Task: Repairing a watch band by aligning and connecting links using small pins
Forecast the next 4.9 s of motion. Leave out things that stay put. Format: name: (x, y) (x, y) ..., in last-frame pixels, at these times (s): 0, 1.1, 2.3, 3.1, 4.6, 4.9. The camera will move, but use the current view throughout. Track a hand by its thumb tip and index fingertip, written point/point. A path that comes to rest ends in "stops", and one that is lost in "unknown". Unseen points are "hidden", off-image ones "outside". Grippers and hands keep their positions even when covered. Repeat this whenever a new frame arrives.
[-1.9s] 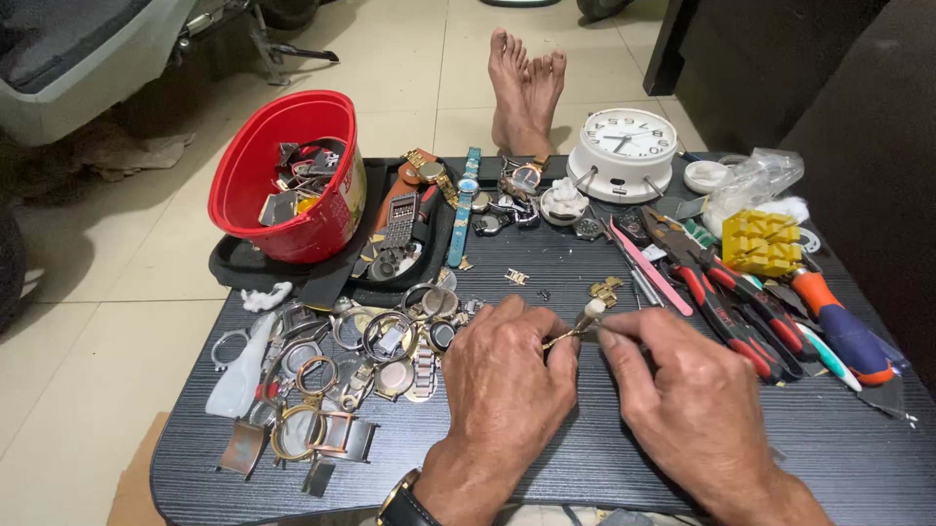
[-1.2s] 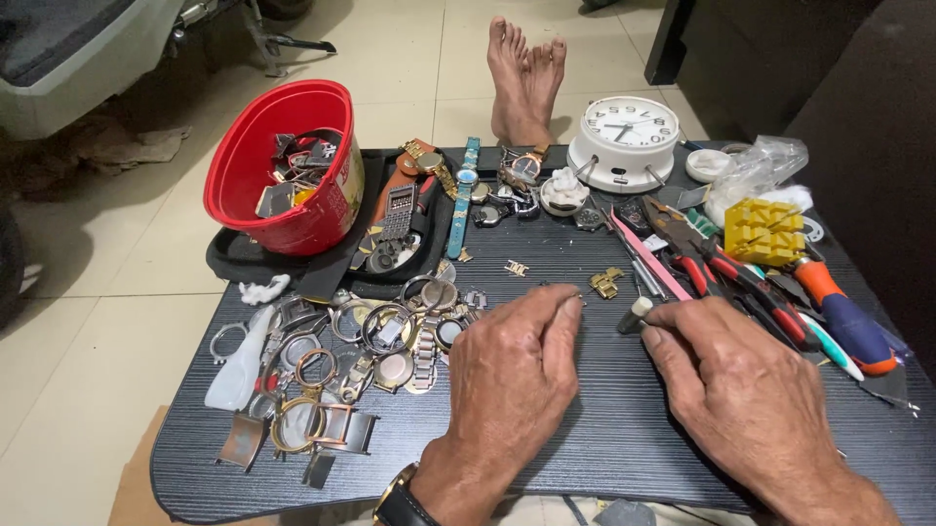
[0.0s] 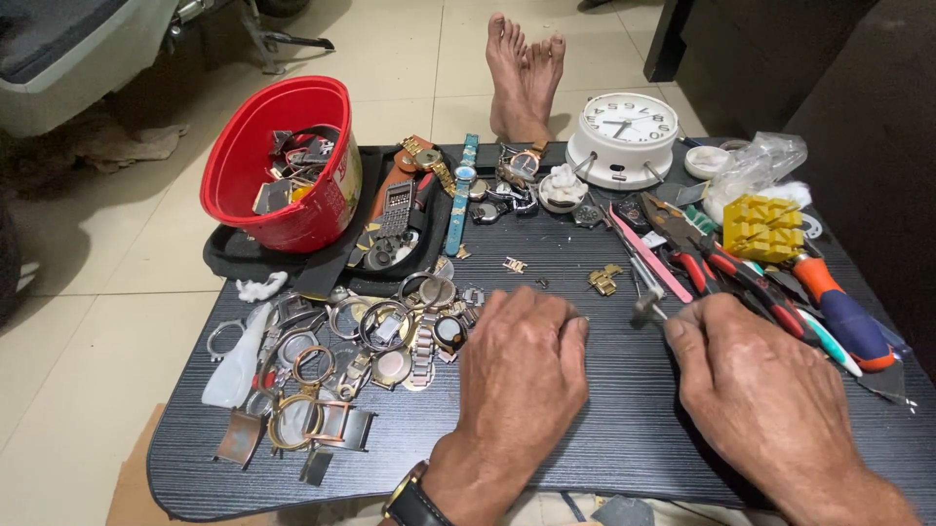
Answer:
small metal watchmaker's hammer: (649, 307) (598, 309) (584, 316) (589, 313) (584, 305) (588, 297)
left hand: (577, 324)/(570, 331) (570, 337)/(556, 344) (571, 338)/(556, 341) (573, 338)/(552, 348) (553, 347)/(550, 345) (556, 346)/(549, 348)
right hand: (682, 331)/(705, 347) (624, 340)/(619, 344) (613, 345)/(617, 362) (615, 340)/(619, 358) (607, 342)/(602, 346) (613, 333)/(607, 336)

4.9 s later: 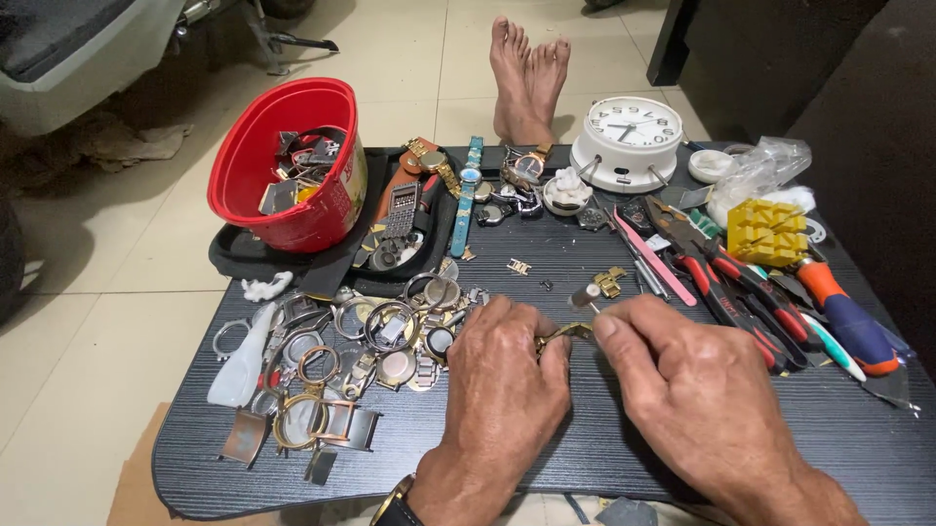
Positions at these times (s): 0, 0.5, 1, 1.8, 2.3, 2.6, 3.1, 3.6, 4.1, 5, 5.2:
gold watch with metal link band: (562, 333) (562, 333) (559, 329) (564, 326) (566, 324) (562, 326) (572, 297) (551, 354) (548, 318) (585, 324) (568, 332)
small metal watchmaker's hammer: (588, 298) (596, 293) (625, 297) (768, 386) stops
left hand: (556, 347)/(549, 349) (554, 348)/(550, 353) (552, 332)/(550, 338) (590, 327)/(602, 292) (587, 333)/(579, 317) (582, 335)/(570, 314) (577, 313)/(579, 309) (540, 293)/(553, 298) (501, 270)/(516, 264) (596, 328)/(574, 343) (604, 333)/(569, 334)
right hand: (613, 334)/(606, 338) (624, 325)/(617, 333) (644, 330)/(646, 329) (608, 317)/(599, 306) (602, 313)/(605, 289) (597, 308)/(604, 286) (596, 294)/(599, 268) (617, 295)/(627, 301) (589, 311)/(572, 294) (633, 289)/(637, 276) (616, 294)/(612, 286)

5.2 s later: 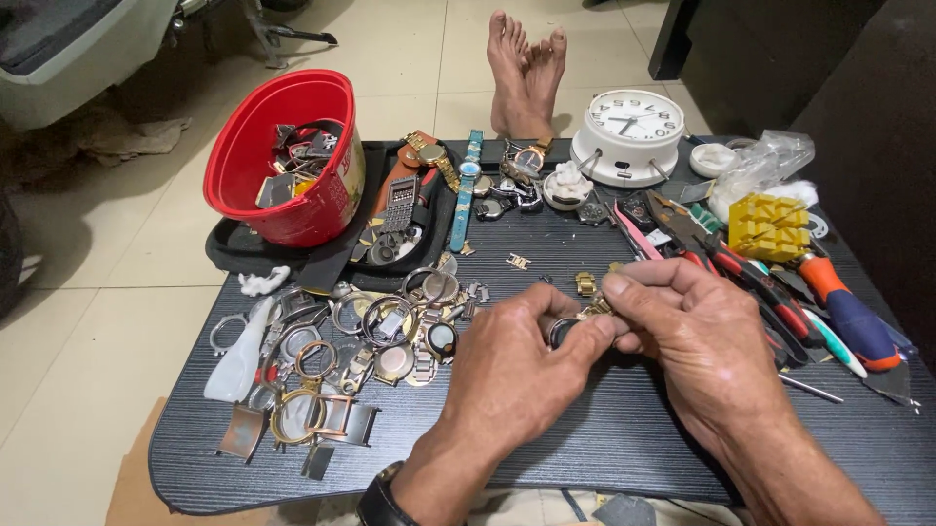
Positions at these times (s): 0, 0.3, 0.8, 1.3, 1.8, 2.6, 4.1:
gold watch with metal link band: (570, 327) (579, 346) (563, 289) (562, 282) (563, 283) (554, 279) (531, 291)
small single gold link: (614, 267) (618, 269) (613, 266) (608, 262) (603, 257) (616, 268) (575, 300)
left hand: (607, 329)/(572, 330) (573, 309)/(573, 332) (566, 292)/(570, 303) (560, 293)/(562, 287) (559, 292)/(564, 293) (553, 287)/(556, 284) (554, 298)/(548, 290)
right hand: (619, 290)/(615, 282) (639, 277)/(628, 281) (586, 301)/(604, 294) (626, 275)/(631, 272) (616, 269)/(604, 248) (639, 281)/(623, 254) (593, 311)/(567, 302)

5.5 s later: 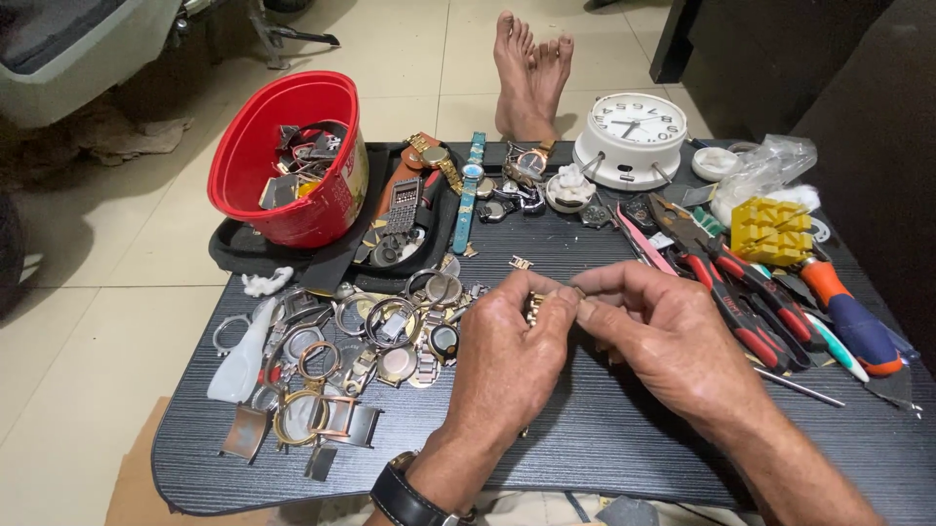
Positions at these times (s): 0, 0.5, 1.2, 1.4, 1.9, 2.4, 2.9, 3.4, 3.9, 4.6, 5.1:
gold watch with metal link band: (535, 308) (541, 320) (517, 453) (516, 451) (518, 458) (523, 448) (553, 308) (565, 312) (567, 307) (577, 312) (591, 318)
gold band link segment: hidden (581, 296) (580, 300) (580, 293) (579, 296) (583, 298) (583, 298) (588, 289) (604, 280) (607, 299) (598, 310)
left hand: (566, 300)/(565, 315) (572, 320)/(574, 326) (561, 317)/(564, 336) (575, 303)/(570, 329) (569, 309)/(569, 339) (565, 295)/(565, 324) (570, 319)/(543, 285) (552, 307)/(563, 283) (561, 312)/(555, 275) (567, 316)/(573, 300) (579, 321)/(581, 300)
right hand: (582, 314)/(570, 299) (600, 313)/(586, 299) (598, 315)/(588, 292) (601, 312)/(592, 291) (602, 317)/(593, 284) (602, 307)/(603, 278) (608, 272)/(607, 268) (589, 308)/(597, 297) (623, 293)/(612, 272) (620, 302)/(608, 280) (617, 305)/(615, 252)

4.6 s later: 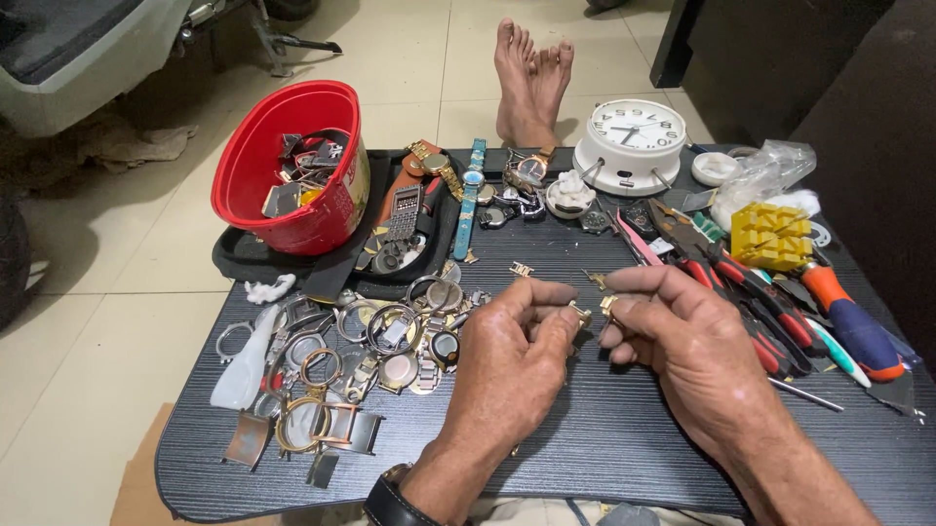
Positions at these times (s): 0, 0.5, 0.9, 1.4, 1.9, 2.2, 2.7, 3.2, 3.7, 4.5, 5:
gold watch with metal link band: (578, 317) (592, 323) (592, 326) (565, 390) (547, 391) (550, 391) (547, 393) (546, 386) (546, 389) (551, 394) (547, 383)
gold band link segment: (608, 304) (599, 315) (596, 320) (593, 324) (573, 314) (576, 310) (570, 312) (565, 307) (567, 309) (574, 302) (555, 299)
left hand: (568, 321)/(574, 305) (580, 326)/(582, 305) (576, 330)/(581, 310) (586, 332)/(573, 296) (562, 325)/(544, 285) (568, 324)/(551, 290) (564, 321)/(543, 281) (557, 316)/(540, 280) (561, 319)/(544, 282) (563, 321)/(549, 290) (550, 311)/(530, 279)
right hand: (621, 307)/(609, 285) (618, 310)/(616, 257) (611, 311)/(607, 247) (606, 314)/(594, 241) (604, 305)/(596, 310) (598, 325)/(584, 315) (600, 331)/(580, 316) (592, 323)/(582, 334) (616, 296)/(588, 308) (611, 296)/(596, 273) (625, 293)/(619, 288)

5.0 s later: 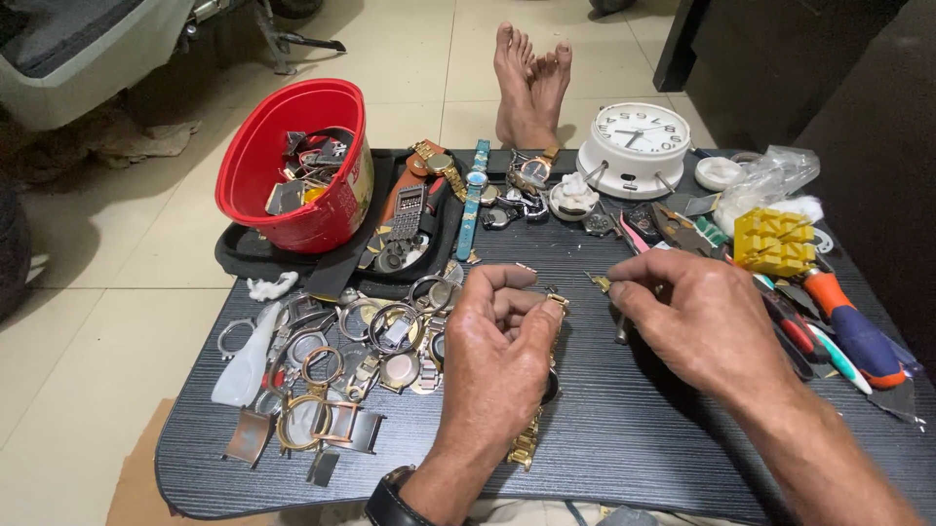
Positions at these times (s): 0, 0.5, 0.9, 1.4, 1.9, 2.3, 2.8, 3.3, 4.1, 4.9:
gold band link segment: (557, 301) (550, 296) (552, 294) (554, 294) (554, 295) (554, 297) (551, 290) (546, 288) stops
right hand: (627, 296)/(621, 290) (597, 280)/(594, 272) (578, 286)/(583, 271) (579, 285)/(582, 276) (579, 287)/(588, 286) (586, 279)/(582, 256) (583, 292)/(590, 281) (571, 303)/(578, 294) (570, 295)/(577, 283) (574, 306)/(591, 286)

